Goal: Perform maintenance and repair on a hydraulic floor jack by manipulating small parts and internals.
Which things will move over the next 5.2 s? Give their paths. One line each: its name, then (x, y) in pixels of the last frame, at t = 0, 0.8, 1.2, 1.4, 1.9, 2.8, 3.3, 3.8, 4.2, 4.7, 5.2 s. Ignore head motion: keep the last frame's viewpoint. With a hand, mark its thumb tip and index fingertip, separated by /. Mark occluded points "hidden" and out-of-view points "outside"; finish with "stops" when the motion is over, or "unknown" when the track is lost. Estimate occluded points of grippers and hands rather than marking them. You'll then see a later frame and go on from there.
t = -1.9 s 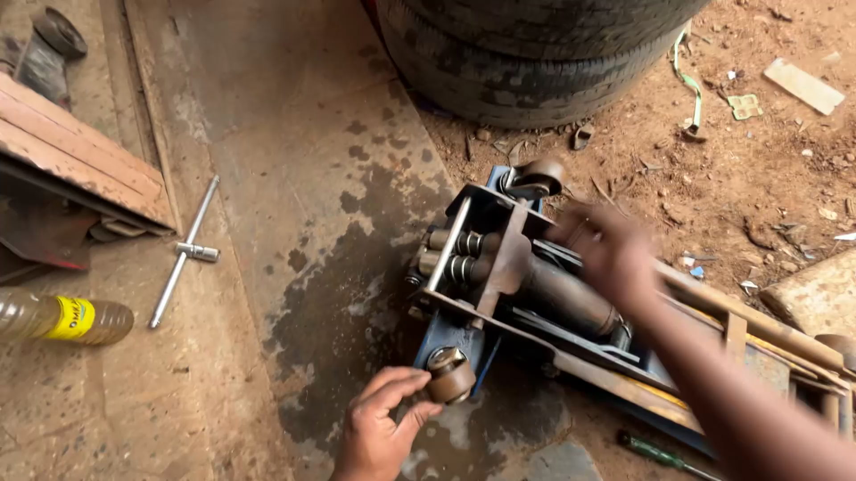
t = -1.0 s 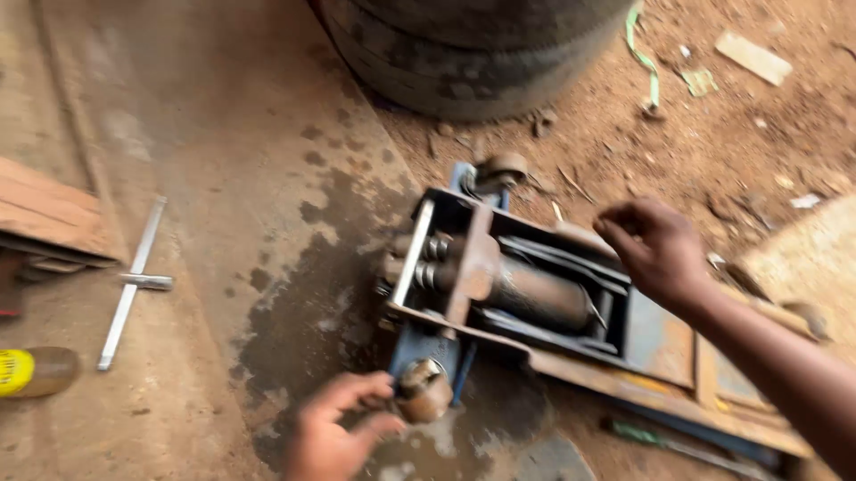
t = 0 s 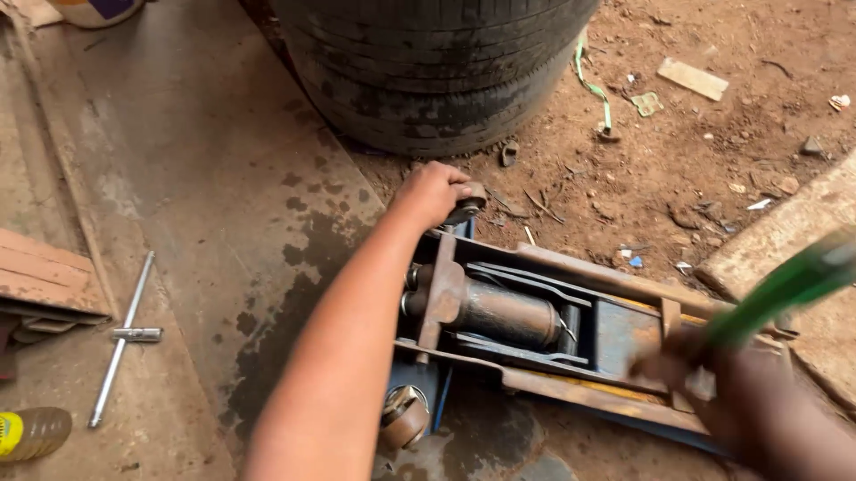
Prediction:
green-handled screwdriver: (736, 327) (607, 255) (598, 266) (600, 247) (595, 262) (563, 280) (504, 305) (517, 300) (537, 267) (537, 281) (529, 288)
left hand: (472, 191)/(472, 184) (478, 189)/(478, 164) (477, 188)/(481, 165) (480, 182)/(478, 164) (480, 179)/(475, 163) (484, 179)/(478, 161) (474, 179)/(469, 169) (471, 182)/(465, 168) (473, 193)/(468, 172) (481, 197)/(468, 176) (469, 200)/(468, 181)
right hand: (715, 339)/(715, 331) (554, 221)/(540, 212) (545, 225)/(536, 212) (558, 216)/(546, 209) (557, 229)/(548, 225) (520, 240)/(511, 226) (489, 251)/(482, 232) (496, 244)/(484, 228) (505, 231)/(503, 236) (509, 244)/(503, 249) (502, 245)/(495, 244)

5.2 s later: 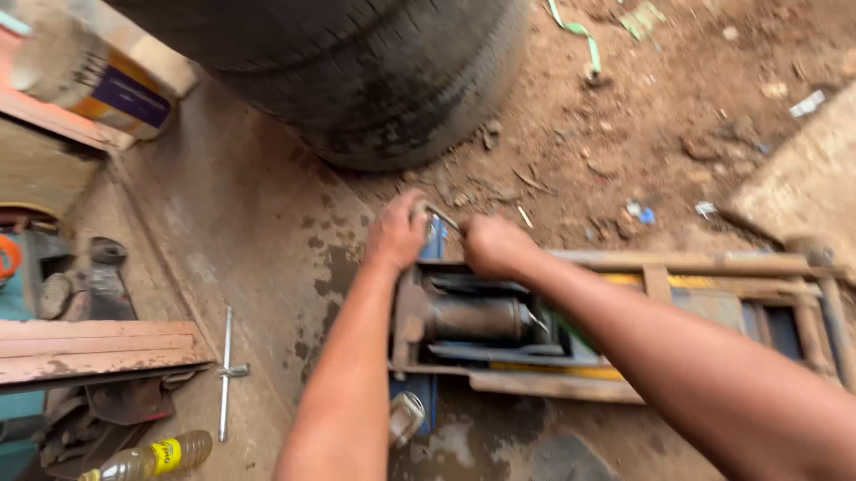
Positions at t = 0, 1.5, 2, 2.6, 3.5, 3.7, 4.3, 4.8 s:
green-handled screwdriver: (515, 274) (504, 297) (484, 307) (503, 312) (498, 283) (497, 289) (497, 272) (503, 284)
left hand: (423, 211)/(422, 191) (421, 235)/(415, 199) (419, 231)/(424, 194) (417, 232)/(421, 188) (415, 235)/(423, 190) (413, 233)/(423, 187) stops
right hand: (468, 243)/(466, 242) (453, 256)/(459, 263) (441, 259)/(443, 260) (450, 267)/(453, 261) (458, 256)/(459, 255) (455, 262)/(460, 262) (459, 256)/(464, 256) (459, 260)/(460, 251)

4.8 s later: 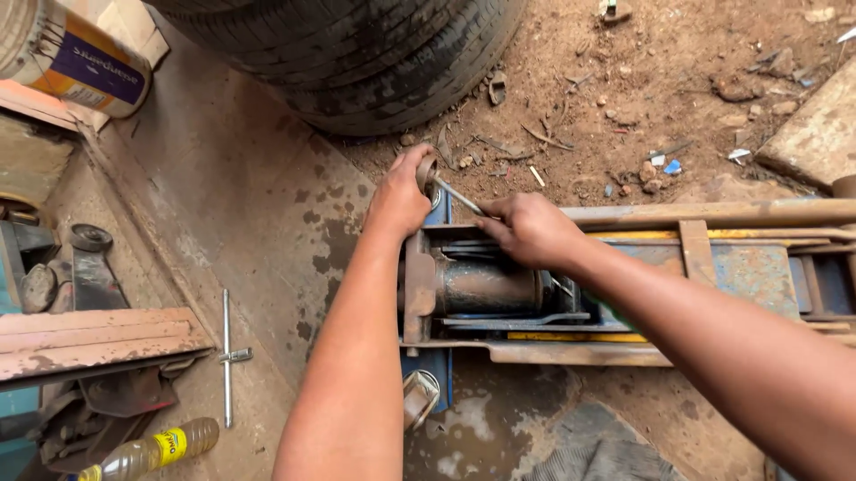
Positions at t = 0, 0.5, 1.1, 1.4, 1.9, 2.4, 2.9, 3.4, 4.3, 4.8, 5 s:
green-handled screwdriver: (532, 250) (530, 217) (521, 240) (539, 241) (543, 257) (504, 276) (529, 255) (604, 228) (544, 259) (545, 256) (552, 255)
left hand: (419, 192)/(430, 146) (420, 195)/(426, 151) (427, 190)/(418, 153) (429, 193)/(415, 149) (423, 188)/(429, 147) (431, 191)/(425, 151) (433, 188)/(428, 148) (445, 192)/(435, 150) (444, 189)/(429, 142) stops
right hand: (480, 225)/(480, 215) (467, 190)/(477, 199) (446, 185)/(456, 204) (459, 196)/(469, 209) (463, 207)/(469, 213) (450, 195)/(448, 214) (471, 195)/(461, 193) (588, 260)/(577, 252) (571, 306)/(549, 262) (557, 300)/(544, 257) (564, 288)/(546, 255)

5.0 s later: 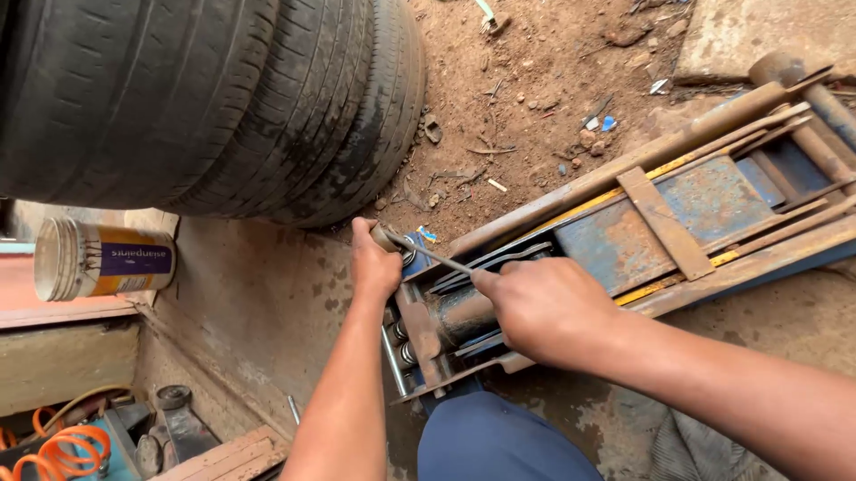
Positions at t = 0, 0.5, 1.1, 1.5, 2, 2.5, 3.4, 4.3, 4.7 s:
green-handled screwdriver: (481, 277) (481, 269) (484, 272) (474, 282) (476, 279) (473, 253) (473, 270) (489, 269) (463, 308)
right hand: (501, 301)/(479, 277) (500, 284)/(478, 260) (517, 296)/(486, 270) (475, 296)/(457, 287) (499, 305)/(473, 272) (506, 277)/(476, 254) (499, 297)/(471, 266) (530, 291)/(486, 264) (484, 340)/(474, 307)

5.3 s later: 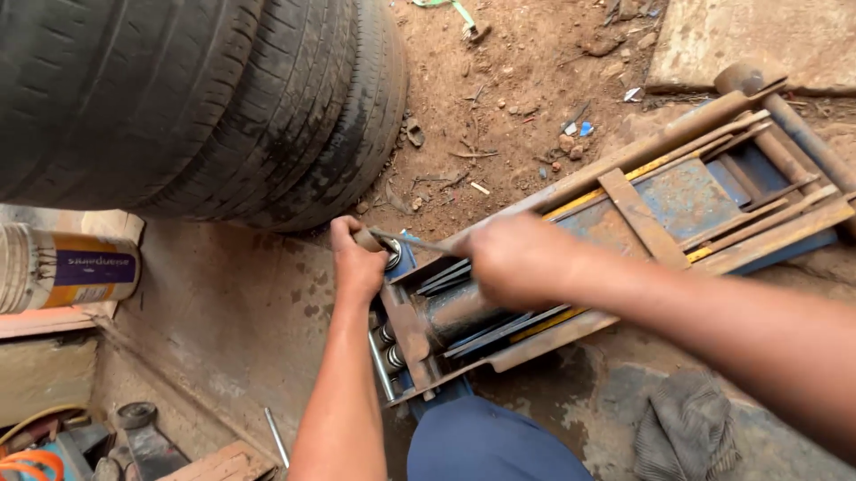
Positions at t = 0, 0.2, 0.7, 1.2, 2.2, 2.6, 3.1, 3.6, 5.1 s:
green-handled screwdriver: (457, 254) (460, 241) (466, 259) (476, 261) (493, 289) (490, 279) (481, 271) (478, 263) (480, 274)
rusty swivel caster wheel: (369, 239) (370, 235) (364, 237) (370, 237) (385, 246) (392, 237) stops
left hand: (383, 250)/(357, 226) (383, 252)/(361, 217) (378, 253)/(360, 220) (377, 254)/(365, 220) (379, 218)/(371, 222) (381, 210)/(371, 235) (378, 210)/(385, 226) (381, 210)/(373, 215) (377, 216)/(384, 226)
right hand: (489, 270)/(466, 256) (493, 260)/(476, 254) (496, 278)/(473, 258) (491, 275)/(480, 261) (536, 326)/(534, 290) (526, 312)/(521, 274) (513, 291)/(500, 262) (510, 288)/(504, 265) (520, 306)/(511, 277)

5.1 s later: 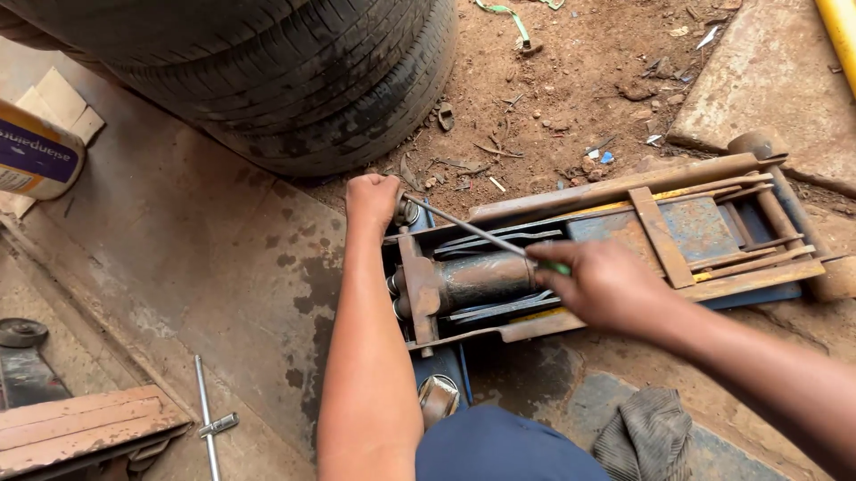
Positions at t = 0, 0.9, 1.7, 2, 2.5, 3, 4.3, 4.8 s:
green-handled screwdriver: (506, 244) (507, 249) (505, 254) (504, 256) (499, 253) (531, 227) (513, 199) (738, 371)
left hand: (395, 178)/(397, 192) (397, 183)/(387, 180) (398, 184)/(389, 182) (397, 186)/(396, 183) (398, 186)/(390, 184) (406, 182)/(393, 188) (369, 166)/(368, 189) (379, 172)/(378, 193)
right hand: (541, 280)/(533, 255) (552, 285)/(533, 252) (543, 285)/(533, 257) (547, 293)/(535, 263) (551, 293)/(535, 259) (563, 259)/(561, 235) (549, 197)/(525, 197) (763, 303)/(748, 304)

